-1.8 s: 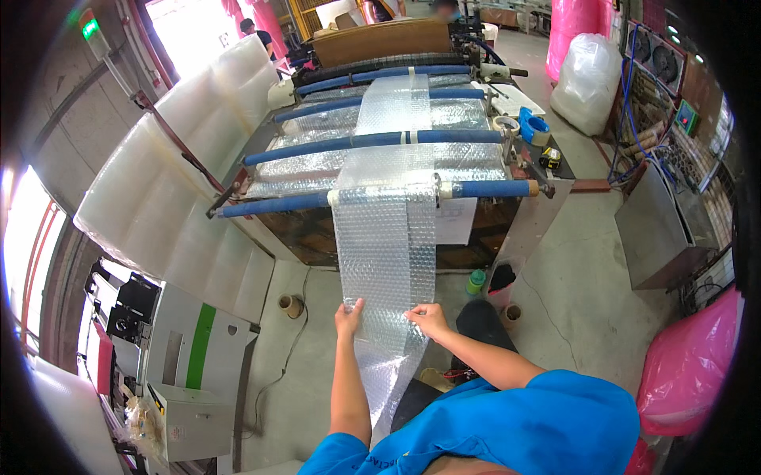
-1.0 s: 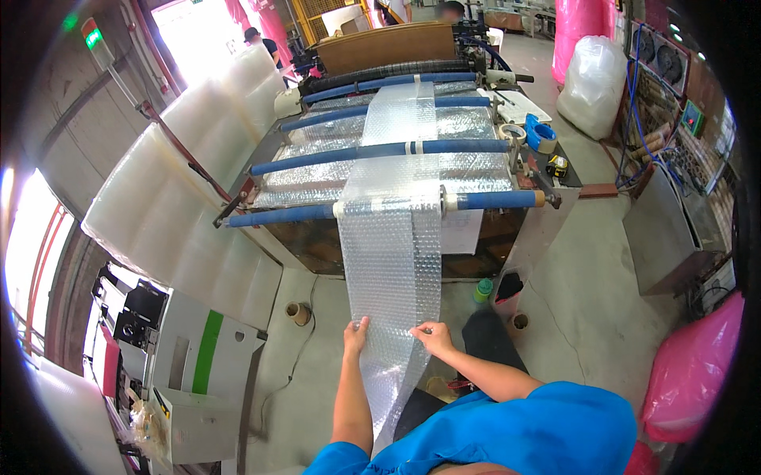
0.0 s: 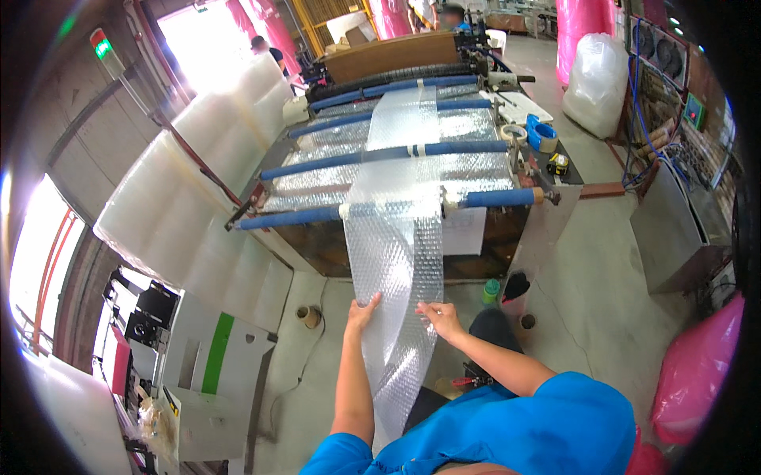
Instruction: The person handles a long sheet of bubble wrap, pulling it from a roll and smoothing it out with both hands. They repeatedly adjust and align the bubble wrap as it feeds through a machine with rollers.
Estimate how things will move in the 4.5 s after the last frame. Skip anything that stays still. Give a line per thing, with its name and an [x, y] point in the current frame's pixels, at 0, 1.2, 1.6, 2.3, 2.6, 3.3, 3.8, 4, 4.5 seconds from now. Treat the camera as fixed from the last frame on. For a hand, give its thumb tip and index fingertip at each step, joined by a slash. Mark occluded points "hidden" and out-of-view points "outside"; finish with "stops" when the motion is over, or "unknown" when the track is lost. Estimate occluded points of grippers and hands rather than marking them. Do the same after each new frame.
left hand: [381, 296]/[361, 297] [369, 304]/[359, 309] [371, 304]/[360, 308] [361, 255]/[351, 260] [366, 256]/[344, 259] [333, 327]/[341, 342] [351, 325]/[355, 338] [366, 314]/[368, 323] [365, 312]/[366, 315]
right hand: [422, 305]/[419, 313] [418, 322]/[423, 325] [419, 319]/[425, 321] [413, 267]/[419, 267] [410, 253]/[415, 258] [415, 339]/[415, 334] [411, 345]/[413, 348] [418, 333]/[424, 335] [418, 330]/[424, 330]

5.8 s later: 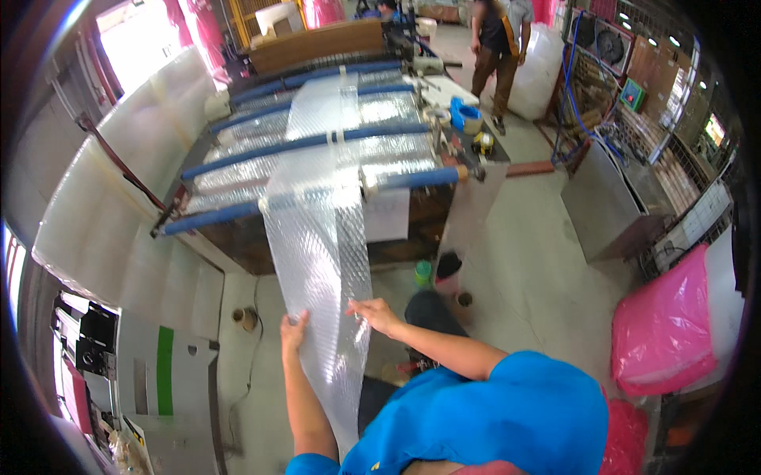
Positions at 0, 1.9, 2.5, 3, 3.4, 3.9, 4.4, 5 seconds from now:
long clear bubble wrap sheet: [319, 255] [324, 252] [317, 234] [320, 255] [319, 263] [323, 270] [327, 251] [324, 248]
left hand: [307, 309]/[290, 312] [295, 322]/[297, 329] [275, 243]/[271, 254] [298, 316]/[282, 323] [283, 321]/[280, 332] [286, 321]/[286, 332] [307, 308]/[300, 311] [299, 293]/[292, 297]
right hand: [352, 304]/[350, 314] [356, 330]/[361, 328] [339, 249]/[345, 249] [354, 325]/[353, 325] [351, 339]/[351, 338] [354, 343]/[355, 344] [356, 322]/[359, 323] [351, 307]/[354, 308]

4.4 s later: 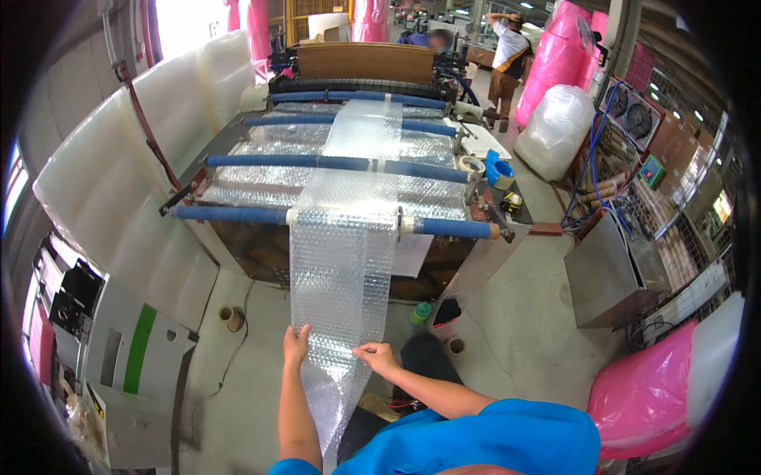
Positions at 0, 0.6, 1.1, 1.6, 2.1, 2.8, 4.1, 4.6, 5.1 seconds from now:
long clear bubble wrap sheet: [340, 275] [338, 272] [338, 269] [330, 298] [336, 296] [343, 275] [338, 275] [333, 307] [340, 298]
left hand: [308, 328]/[299, 329] [304, 311]/[295, 314] [305, 258]/[288, 256] [273, 342]/[268, 344] [280, 345]/[285, 351] [309, 324]/[305, 332] [312, 273]/[292, 274] [275, 346]/[272, 359] [298, 338]/[295, 346]
right hand: [356, 352]/[358, 353] [354, 336]/[356, 338] [366, 271]/[362, 276] [363, 353]/[350, 352] [350, 372]/[349, 369] [355, 345]/[364, 347] [361, 278]/[362, 288] [361, 352]/[354, 354] [355, 353]/[358, 355]

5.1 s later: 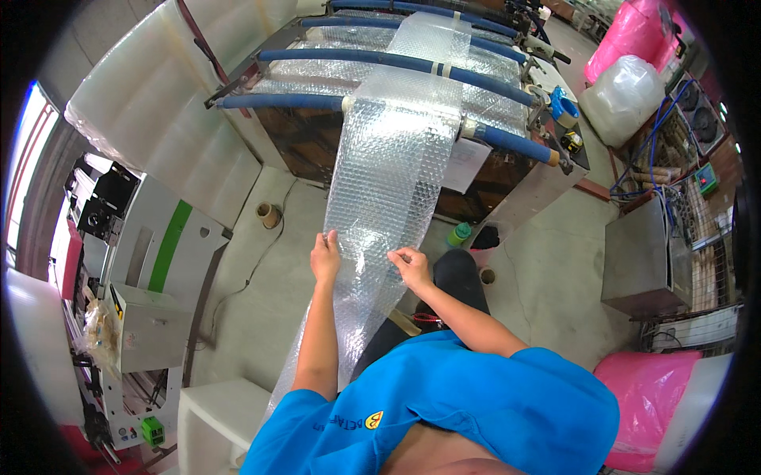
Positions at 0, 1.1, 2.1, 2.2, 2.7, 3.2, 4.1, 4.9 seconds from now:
long clear bubble wrap sheet: [384, 196] [388, 184] [385, 174] [382, 177] [384, 191] [388, 186] [386, 178] [388, 167]
left hand: [333, 232]/[329, 241] [336, 233]/[332, 241] [345, 228]/[324, 222] [334, 233]/[319, 230] [332, 228]/[325, 235] [333, 229]/[328, 235] [335, 229]/[334, 237] [361, 180]/[340, 178]
right hand: [390, 255]/[391, 258] [393, 258]/[395, 259] [387, 240]/[391, 236] [387, 251]/[388, 247] [392, 260]/[394, 256] [393, 258]/[395, 257] [389, 260]/[393, 262] [408, 182]/[413, 181]

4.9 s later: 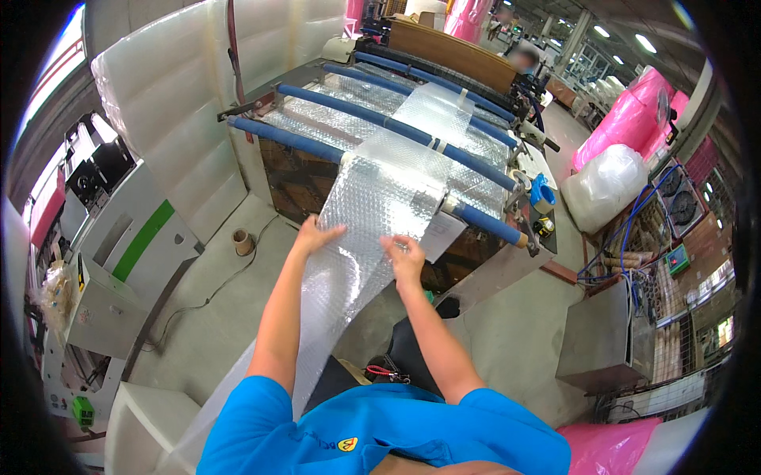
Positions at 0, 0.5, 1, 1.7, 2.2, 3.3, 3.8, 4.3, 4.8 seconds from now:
long clear bubble wrap sheet: [369, 226] [352, 253] [354, 238] [362, 247] [365, 236] [359, 236] [360, 244] [361, 248] [367, 245]
left hand: [342, 232]/[323, 225] [294, 269]/[291, 270] [279, 270]/[270, 272] [297, 269]/[294, 278] [298, 273]/[296, 284] [298, 257]/[285, 253] [293, 263]/[283, 275] [292, 263]/[288, 276] [310, 263]/[305, 269]
right hand: [384, 243]/[389, 243] [360, 314]/[357, 315] [337, 318]/[340, 321] [350, 309]/[353, 310] [349, 312]/[354, 315] [366, 297]/[358, 299] [356, 304]/[360, 299] [353, 306]/[354, 306] [362, 296]/[364, 297]

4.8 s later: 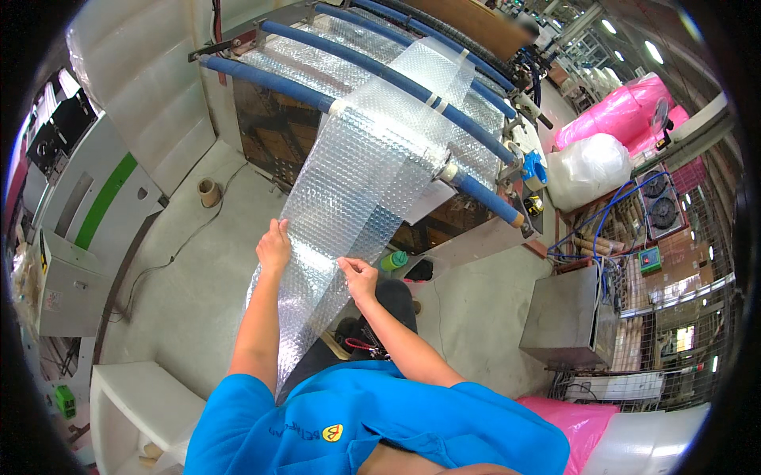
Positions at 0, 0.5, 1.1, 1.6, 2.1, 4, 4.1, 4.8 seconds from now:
long clear bubble wrap sheet: [348, 204] [353, 198] [353, 187] [334, 212] [338, 211] stops
left hand: [284, 222]/[278, 229] [294, 204]/[287, 210] [331, 163]/[304, 155] [279, 247]/[254, 230] [275, 245]/[266, 238] [340, 163]/[308, 149] [338, 170]/[307, 154] [273, 233]/[261, 243]
right hand: [340, 261]/[342, 261] [352, 243]/[353, 243] [391, 191]/[385, 198] [339, 277]/[335, 275] [329, 285]/[330, 290] [391, 187]/[386, 191] [388, 193]/[383, 197] [337, 276]/[336, 275]

